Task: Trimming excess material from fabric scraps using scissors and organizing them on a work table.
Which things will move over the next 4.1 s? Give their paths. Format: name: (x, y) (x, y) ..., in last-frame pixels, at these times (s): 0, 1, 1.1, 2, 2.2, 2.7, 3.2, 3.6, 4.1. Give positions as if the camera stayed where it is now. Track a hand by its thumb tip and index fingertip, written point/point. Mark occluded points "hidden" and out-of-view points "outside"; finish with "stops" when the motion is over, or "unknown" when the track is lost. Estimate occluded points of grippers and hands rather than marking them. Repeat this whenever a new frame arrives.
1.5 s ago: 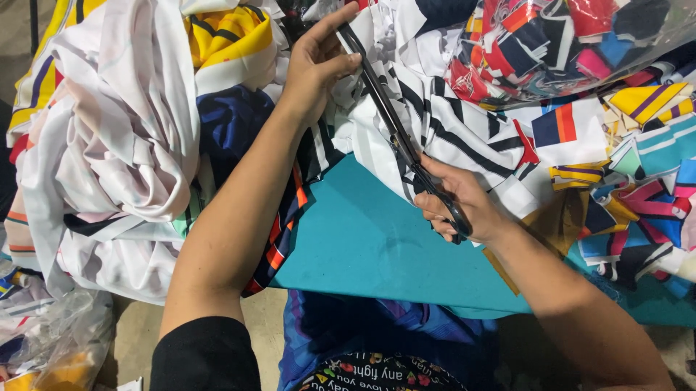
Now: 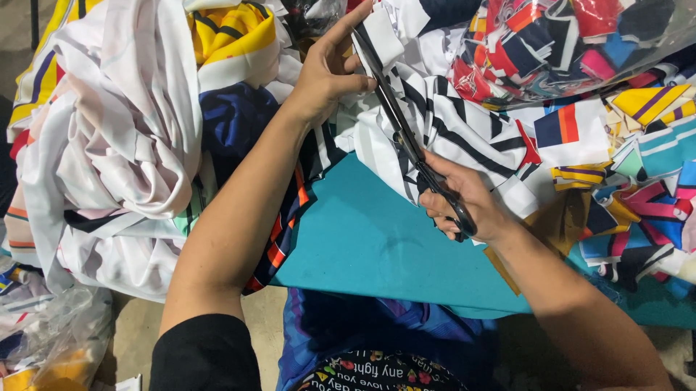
white fabric strip with black stripe: (375, 41) (359, 36) (359, 36) (370, 42) (371, 43) (365, 45) (366, 44) (373, 43) (375, 44)
left hand: (376, 84)/(370, 8) (360, 62)/(355, 9) (361, 62)/(356, 10) (366, 83)/(372, 18) (362, 74)/(370, 17) (365, 70)/(368, 20) (368, 75)/(368, 21) (371, 87)/(371, 14) (375, 90)/(375, 12)

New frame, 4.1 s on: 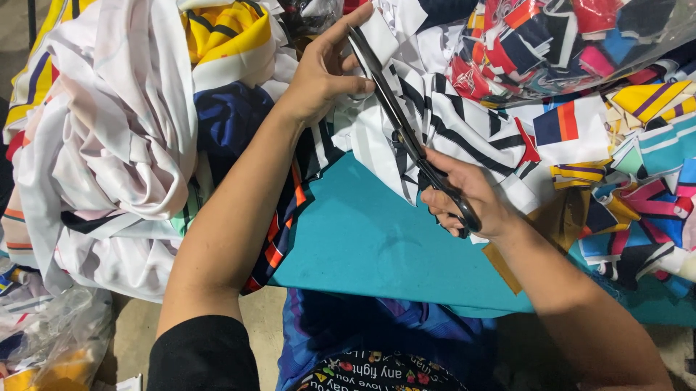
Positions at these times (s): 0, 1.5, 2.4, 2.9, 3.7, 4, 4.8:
white fabric strip with black stripe: (373, 41) (357, 37) (374, 42) (374, 42) (366, 38) (359, 42) (358, 46)
left hand: (374, 88)/(373, 9) (363, 60)/(359, 15) (374, 85)/(371, 10) (373, 85)/(366, 7) (366, 74)/(368, 11) (363, 64)/(368, 14) (360, 68)/(368, 22)

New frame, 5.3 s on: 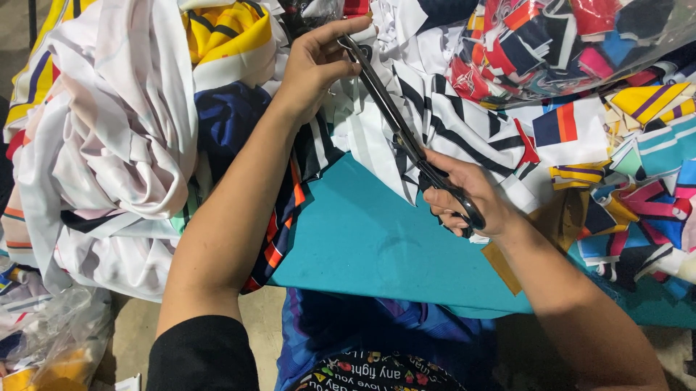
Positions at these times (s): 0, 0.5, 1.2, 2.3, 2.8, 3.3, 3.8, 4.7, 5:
large black scissors: (406, 136) (416, 133) (411, 133) (411, 135) (409, 134) (411, 136) (445, 122) (550, 159) (550, 159)
white fabric strip with black stripe: (357, 43) (358, 40) (377, 46) (381, 49) (382, 49) (386, 63) (354, 44) (455, 57) (472, 105)
left hand: (359, 70)/(366, 23) (358, 67)/(364, 16) (362, 88)/(369, 12) (364, 95)/(376, 16) (366, 95)/(378, 18) (368, 98)/(386, 40) (355, 69)/(362, 24) (436, 60)/(464, 29) (458, 99)/(490, 86)
right hand: (426, 196)/(411, 148) (444, 188)/(426, 144) (445, 189)/(426, 145) (436, 192)/(420, 145) (433, 198)/(410, 149) (439, 203)/(416, 145) (456, 193)/(454, 125) (474, 110)/(494, 90) (455, 129)/(469, 94)

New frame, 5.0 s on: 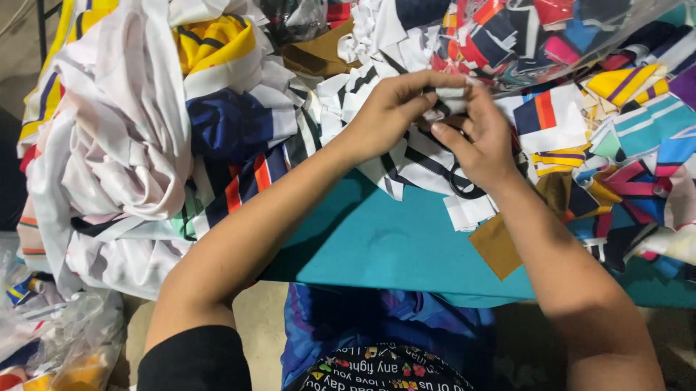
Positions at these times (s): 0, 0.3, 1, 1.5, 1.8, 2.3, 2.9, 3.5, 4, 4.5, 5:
white fabric strip with black stripe: (449, 101) (430, 105) (445, 141) (420, 152) (485, 107) (444, 65) (417, 125) (399, 131) (404, 134) (402, 123) (396, 117)
left hand: (435, 96)/(463, 82) (410, 80)/(425, 56) (509, 16)/(479, 34) (445, 61)/(455, 52) (456, 131)/(466, 122) (413, 125)/(401, 75) (386, 89)/(440, 119) (382, 103)/(385, 134) (399, 95)/(402, 127) (393, 109)/(407, 117) (372, 102)/(386, 115)
right hand: (436, 125)/(447, 91) (434, 141)/(432, 129) (437, 184)/(448, 180) (425, 183)/(408, 176) (515, 85)/(490, 74) (465, 32)/(451, 6) (422, 111)/(403, 82) (404, 159)/(398, 156) (404, 155)/(401, 139) (401, 143)/(407, 141) (409, 149)/(415, 155)

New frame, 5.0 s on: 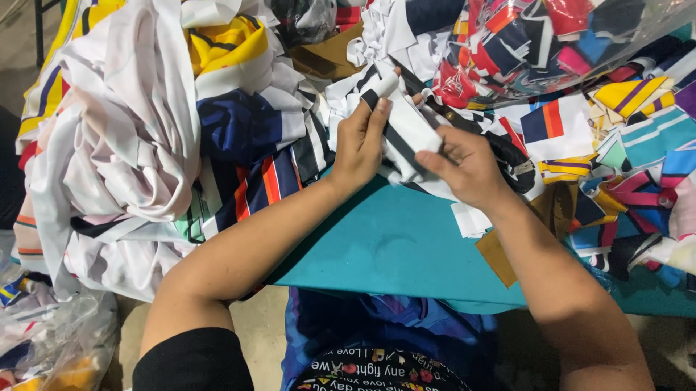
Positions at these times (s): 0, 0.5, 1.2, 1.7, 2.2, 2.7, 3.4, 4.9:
white fabric strip with black stripe: (400, 122) (410, 123) (418, 139) (430, 124) (442, 219) (396, 187) (436, 211) (399, 151)
left hand: (377, 105)/(390, 119) (370, 79)/(353, 99) (410, 120)/(405, 120) (404, 114)/(410, 113) (450, 225)/(462, 214) (449, 231)/(460, 217) (450, 225)/(457, 212) (400, 143)/(404, 139)
right hand: (413, 153)/(418, 159) (430, 126)/(429, 126) (427, 150)/(426, 144) (462, 115)/(464, 108) (393, 123)/(385, 118) (357, 78)/(354, 71) (377, 25)/(378, 32) (399, 23)/outside

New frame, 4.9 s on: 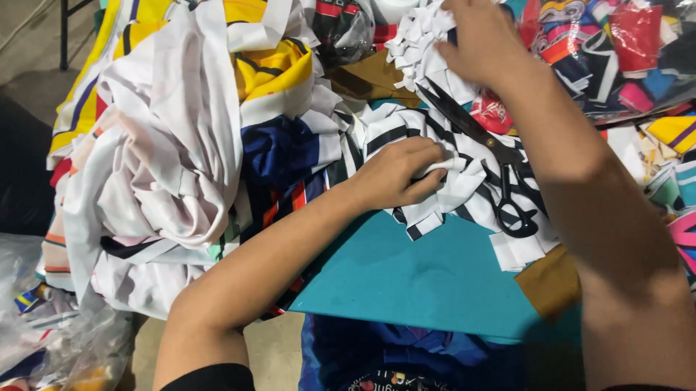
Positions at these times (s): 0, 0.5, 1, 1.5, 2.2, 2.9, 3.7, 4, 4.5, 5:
white fabric strip with black stripe: (440, 179) (469, 192) (458, 203) (463, 195) (430, 202) (452, 195) (462, 192) (461, 194) (454, 193) (452, 194)
left hand: (443, 172)/(446, 166) (495, 187)/(489, 186) (445, 147)/(455, 117) unknown
right hand: (440, 45)/(447, 12) (490, 193)/(487, 152) (507, 202)/(503, 190) (513, 178)/(514, 175) (527, 197)/(512, 190) (446, 245)/(447, 239) (476, 159)/(465, 170) (475, 173)/(467, 174) (471, 179)/(463, 179) (464, 196)/(466, 187)

